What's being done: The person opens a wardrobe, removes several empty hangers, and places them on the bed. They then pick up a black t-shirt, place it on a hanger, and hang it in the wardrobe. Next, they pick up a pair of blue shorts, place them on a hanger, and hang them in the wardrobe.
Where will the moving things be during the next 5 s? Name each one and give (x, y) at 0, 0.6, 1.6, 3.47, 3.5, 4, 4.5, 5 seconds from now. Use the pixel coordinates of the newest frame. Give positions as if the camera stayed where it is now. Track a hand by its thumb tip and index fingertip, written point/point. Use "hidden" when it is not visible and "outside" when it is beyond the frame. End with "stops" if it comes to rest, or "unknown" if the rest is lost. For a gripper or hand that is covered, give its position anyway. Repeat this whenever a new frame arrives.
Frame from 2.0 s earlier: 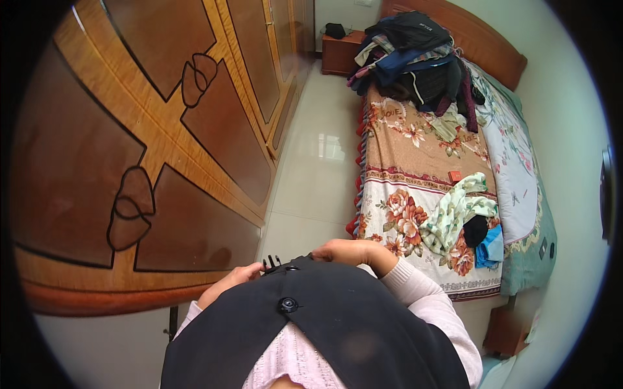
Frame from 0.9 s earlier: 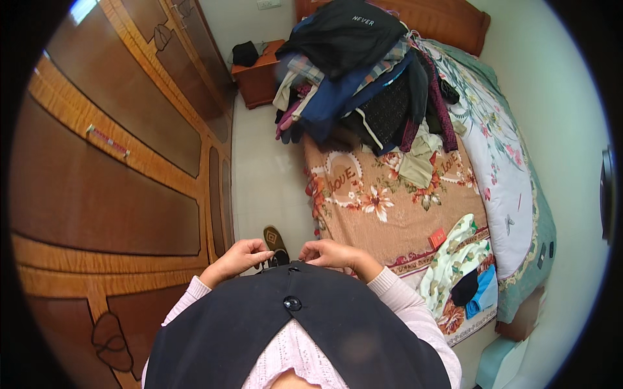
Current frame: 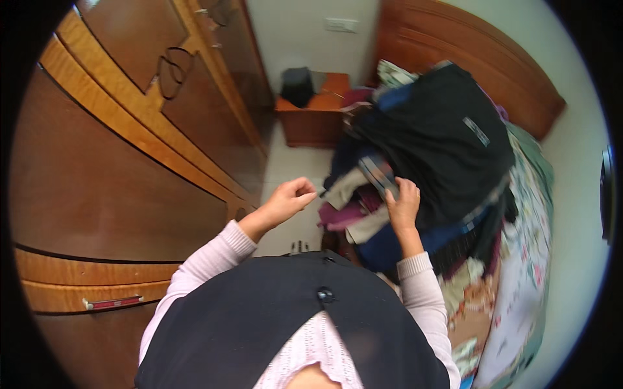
wooden wardrobe door with rose motif and handle: (237, 53) (237, 53) (226, 31) (239, 5) (239, 5) outside outside outside
wooden wardrobe door with rose motif, no handle: (175, 78) (175, 78) (130, 93) (125, 195) (127, 193) (86, 189) stops
left hand: (315, 194)/(312, 196) (218, 114)/(219, 116) (192, 37)/(188, 36) (265, 131)/(245, 121) (264, 127)/(243, 116) (247, 33)/(232, 30) (222, 21)/(204, 12) (183, 10)/outside
right hand: (387, 191)/(396, 179) (247, 86)/(249, 79) (237, 24)/(240, 27) (220, 110)/(210, 108) (213, 97)/(205, 97) (215, 31)/(204, 47) (225, 36)/(214, 47) (151, 45)/(147, 38)

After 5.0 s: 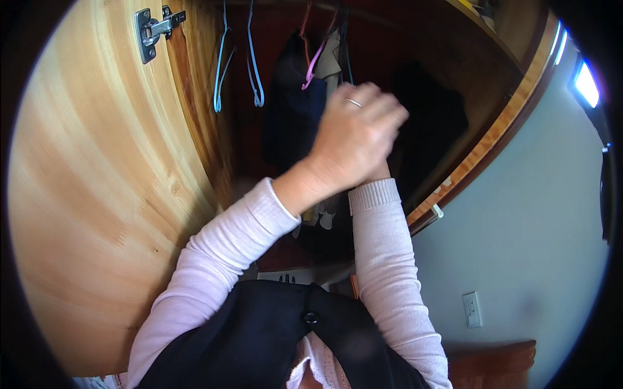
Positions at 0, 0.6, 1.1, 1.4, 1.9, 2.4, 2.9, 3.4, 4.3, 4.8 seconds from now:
pink plastic hanger: (316, 60) (289, 52) (307, 57) (307, 60) (300, 59) (290, 59) (291, 58) (289, 57) (359, 82) (334, 59)
grey top with dark patterned sleeves: (343, 148) (345, 131) (367, 130) (421, 140) stops
brown garment on purple hanger: hidden (344, 79) (344, 79) (344, 79) (349, 81) (391, 98) (393, 100) (393, 100) hidden hidden
beige collared jacket: (329, 73) (329, 73) (329, 73) (329, 73) (329, 73) (329, 73) (322, 107) (340, 111) (372, 108) (396, 118)
left hand: (387, 131)/(402, 110) (278, 57)/(278, 52) (313, 84)/(298, 71) (313, 88)/(291, 83) (306, 85)/(291, 78) (294, 83)/(290, 86) (296, 83)/(291, 87) (289, 85)/(287, 85) (302, 83)/(309, 75) (309, 88)/(311, 76)
right hand: (338, 104)/(350, 90) (372, 82)/(369, 81) (387, 94)/(392, 93) (365, 77)/(381, 73) (352, 79)/(344, 78) (396, 86)/(393, 90) (317, 84)/(326, 92) (361, 80)/(359, 85) (387, 77)/(380, 84) (321, 87)/(317, 75)

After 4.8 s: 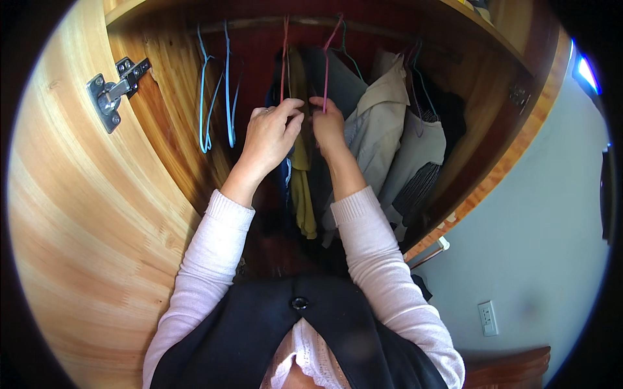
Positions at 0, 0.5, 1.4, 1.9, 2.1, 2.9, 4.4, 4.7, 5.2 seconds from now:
pink plastic hanger: (326, 78) (298, 105) (295, 121) (285, 116) (277, 114) (248, 142) (219, 348) (181, 341) outside
blue-grey sweater on teal hanger: (341, 97) (341, 97) (341, 97) (339, 141) (330, 140) (289, 186) (253, 350) (217, 380) hidden
left hand: (299, 118)/(301, 104) (304, 125)/(295, 107) (269, 121)/(273, 110) (259, 118)/(260, 109) (258, 112)/(262, 106) (264, 183)/(245, 164) outside outside unknown
right hand: (316, 110)/(310, 97) (270, 188)/(280, 167) (379, 133)/(403, 142) (364, 123)/(385, 106) (339, 110)/(349, 102) (231, 228)/(245, 204) (236, 325)/(242, 318) (217, 319)/(225, 320) outside

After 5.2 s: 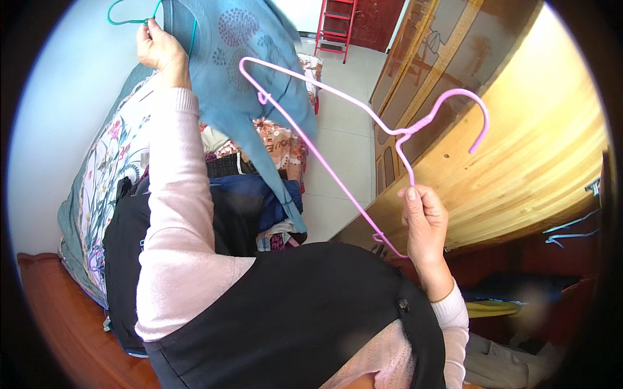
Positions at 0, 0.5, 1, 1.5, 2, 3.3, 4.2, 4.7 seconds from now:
pink plastic hanger: (365, 151) (382, 169) (452, 268) (482, 259) (509, 253) (534, 271) (556, 258) (554, 257)
blue-grey sweater on teal hanger: (243, 73) (482, 151) stops
mustard yellow garment: (492, 309) (492, 309) (492, 309) (525, 301) (513, 305) (519, 293) (524, 298) (520, 307)
navy and blue garment on red hanger: (511, 289) (511, 289) (511, 289) (511, 289) (511, 289) (540, 276) (552, 276) (551, 275)
left hand: (152, 20)/(154, 22) (314, 129)/(307, 103) (440, 249)/(451, 249) (474, 247)/(477, 248) (510, 248)/(509, 247) (545, 276)/(550, 268) (560, 260)/(567, 258) (559, 258)/(568, 252)
right hand: (408, 191)/(399, 196) (411, 207)/(414, 210) (479, 277)/(494, 277) (525, 292)/(529, 300) (538, 296)/(542, 302) (545, 281)/(551, 289) (565, 289)/(564, 292) (565, 310)/(563, 308)

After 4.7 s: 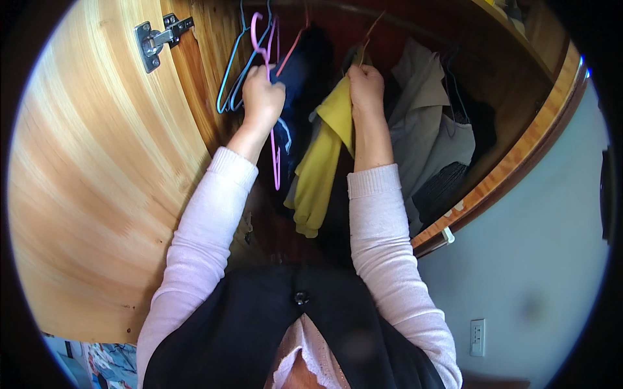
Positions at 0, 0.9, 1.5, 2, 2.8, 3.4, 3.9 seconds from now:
pink plastic hanger: (273, 92) (278, 111) (273, 118) (281, 110) (265, 119) (264, 109) (277, 123)
mustard yellow garment: (326, 146) (363, 131) (344, 134) (389, 141) (406, 157) stops
navy and blue garment on red hanger: (292, 102) (309, 119) (309, 119) (309, 119) (303, 125) (346, 133) (391, 142)
left hand: (276, 82)/(273, 66) (314, 139)/(300, 102) (299, 124)/(298, 114) (308, 121)/(310, 120) (282, 125)/(284, 108) (271, 131)/(277, 122) (250, 139)/(257, 135)
right hand: (351, 67)/(349, 67) (364, 130)/(386, 122) (361, 91)/(369, 89) (411, 88)/(416, 95) (311, 90)/(315, 86) (390, 91)/(390, 91) (363, 87)/(373, 76)

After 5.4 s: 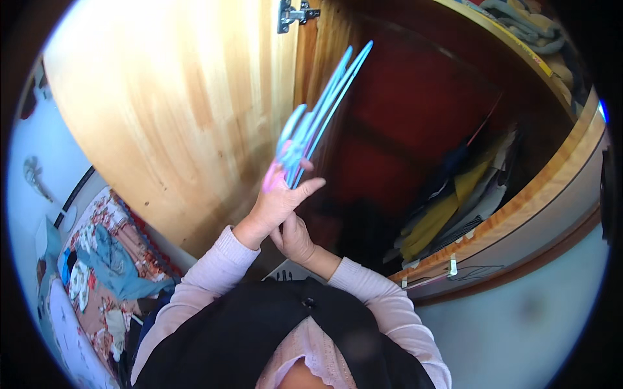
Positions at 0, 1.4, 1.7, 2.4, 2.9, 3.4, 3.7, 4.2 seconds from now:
wooden wardrobe door with rose motif, no handle: (180, 117) (180, 117) (328, 152) (370, 136) (359, 134) stops
pink plastic hanger: (282, 170) (86, 194) (214, 171) (239, 192) (156, 190) (134, 198) (134, 179) (141, 152)
pair of light blue hangers: (316, 122) (81, 183) (200, 161) (245, 183) (167, 189) (141, 188) (138, 173) (145, 146)
left hand: (306, 169)/(302, 151) (103, 227)/(113, 217) (188, 208)/(206, 201) (227, 191)/(227, 197) (158, 185)/(165, 194) (131, 190)/(127, 193) (128, 173)/(122, 169) (147, 129)/(152, 130)
right hand: (271, 219)/(281, 209) (204, 277)/(197, 267) (302, 278)/(305, 283) (374, 202)/(393, 190) (191, 231)/(187, 206) (154, 215)/(155, 212) (156, 197)/(157, 197) (172, 151)/(172, 144)

